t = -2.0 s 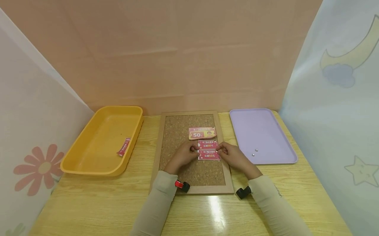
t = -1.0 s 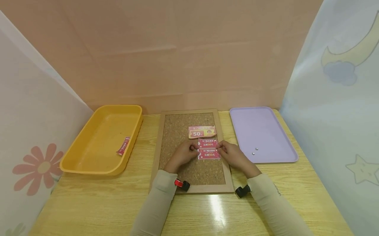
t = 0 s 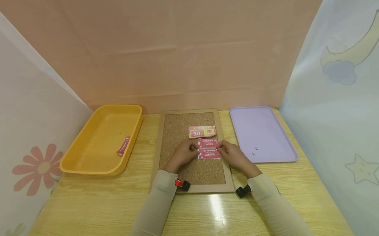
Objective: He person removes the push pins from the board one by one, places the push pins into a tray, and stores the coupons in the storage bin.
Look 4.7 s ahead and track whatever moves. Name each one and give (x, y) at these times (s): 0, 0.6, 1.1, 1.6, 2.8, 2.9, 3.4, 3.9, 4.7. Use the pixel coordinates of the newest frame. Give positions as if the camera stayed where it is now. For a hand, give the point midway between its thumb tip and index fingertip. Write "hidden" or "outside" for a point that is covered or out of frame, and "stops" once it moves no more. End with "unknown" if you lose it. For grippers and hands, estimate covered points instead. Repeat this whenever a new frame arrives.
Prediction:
pink coupon: (208, 153) (208, 153) (209, 154) (209, 154) (209, 154) (209, 154) (208, 154) (208, 154) (199, 142)
silver push pin: (217, 149) (217, 150) (217, 149) (217, 149) (218, 149) (218, 149) (217, 149) (218, 149) (224, 146)
left hand: (201, 152) (201, 152) (201, 152) (200, 151) (200, 151) (200, 151) (200, 151) (200, 151) (189, 142)
right hand: (221, 150) (221, 150) (221, 150) (221, 150) (221, 151) (221, 151) (221, 152) (222, 152) (228, 146)

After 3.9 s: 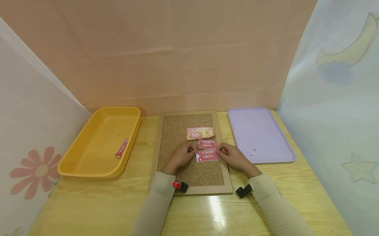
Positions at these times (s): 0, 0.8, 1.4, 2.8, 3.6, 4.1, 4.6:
pink coupon: (207, 155) (198, 144) (169, 122) (113, 120) (110, 126) (113, 131) (118, 146)
silver push pin: (216, 150) (222, 147) (233, 139) (251, 135) (254, 138) (253, 138) (248, 144)
left hand: (198, 152) (188, 144) (159, 128) (112, 132) (108, 135) stops
right hand: (220, 153) (226, 147) (239, 141) (258, 136) stops

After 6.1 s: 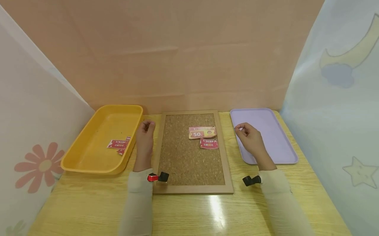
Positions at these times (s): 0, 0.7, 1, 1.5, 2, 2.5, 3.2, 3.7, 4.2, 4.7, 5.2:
left hand: (154, 122) (182, 126) (192, 126) (200, 130) (202, 136) (204, 140) stops
right hand: (239, 129) (224, 129) (222, 131) (221, 134) (218, 140) stops

